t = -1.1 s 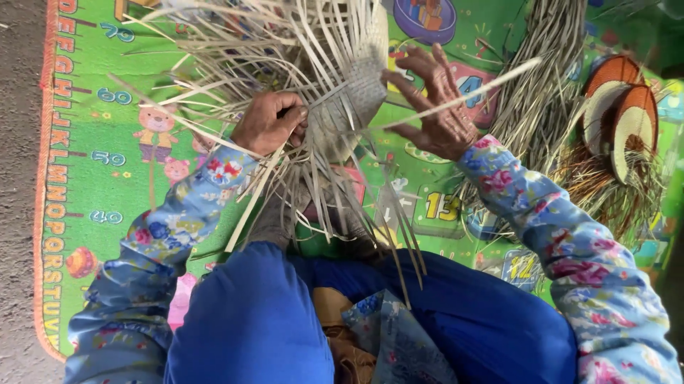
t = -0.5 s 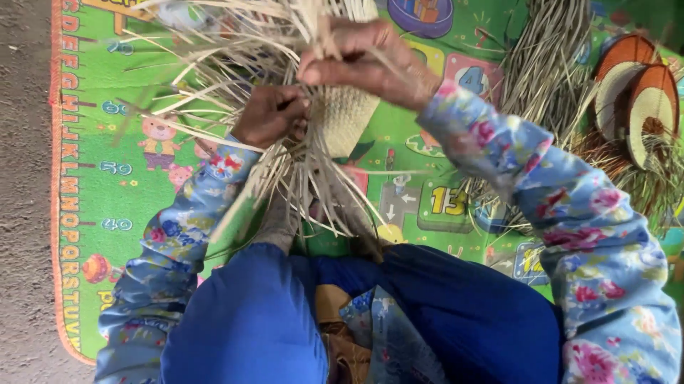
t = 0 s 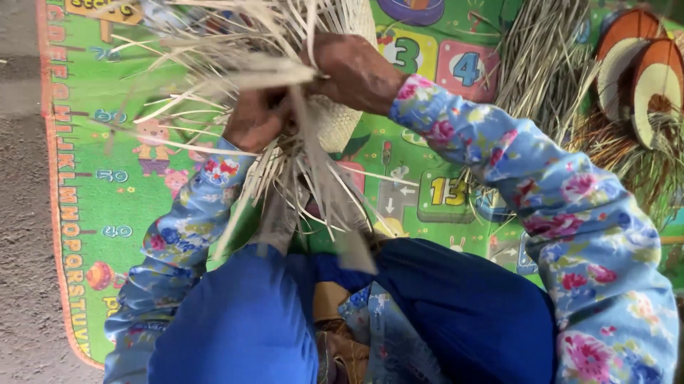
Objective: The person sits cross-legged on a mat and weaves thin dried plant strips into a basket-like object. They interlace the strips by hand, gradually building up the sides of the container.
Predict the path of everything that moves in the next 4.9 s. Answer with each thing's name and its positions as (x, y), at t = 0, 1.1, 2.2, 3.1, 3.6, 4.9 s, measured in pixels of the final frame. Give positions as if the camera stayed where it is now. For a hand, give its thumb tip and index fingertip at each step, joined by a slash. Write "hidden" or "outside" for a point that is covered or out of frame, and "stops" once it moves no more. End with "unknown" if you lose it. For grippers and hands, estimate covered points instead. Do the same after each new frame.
partly woven straw basket: (318, 91) (320, 77) (319, 77) (318, 86) (320, 88) (325, 87)
left hand: (301, 100)/(308, 92) (139, 135)/(147, 125) (319, 105)/(317, 110) (301, 105)/(304, 109) (321, 115)/(321, 115) (326, 115)/(323, 120)
right hand: (303, 86)/(306, 79) (323, 79)/(331, 69) (318, 90)/(328, 87) (320, 108)/(316, 91) (317, 100)/(319, 86) (342, 120)/(338, 115)

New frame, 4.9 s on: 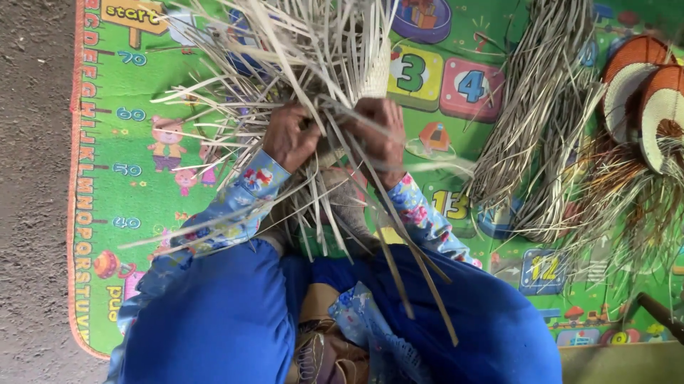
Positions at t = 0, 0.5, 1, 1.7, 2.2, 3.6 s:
left hand: (330, 120)/(327, 124) (333, 114)/(339, 115) (325, 111)/(331, 123) (318, 105)/(315, 114) (332, 116)/(317, 133) (319, 105)/(305, 112)
right hand: (346, 125)/(342, 121) (339, 120)/(331, 108) (338, 134)/(335, 133) (339, 128)/(340, 130) (333, 106)/(324, 103) (337, 155)/(332, 142)

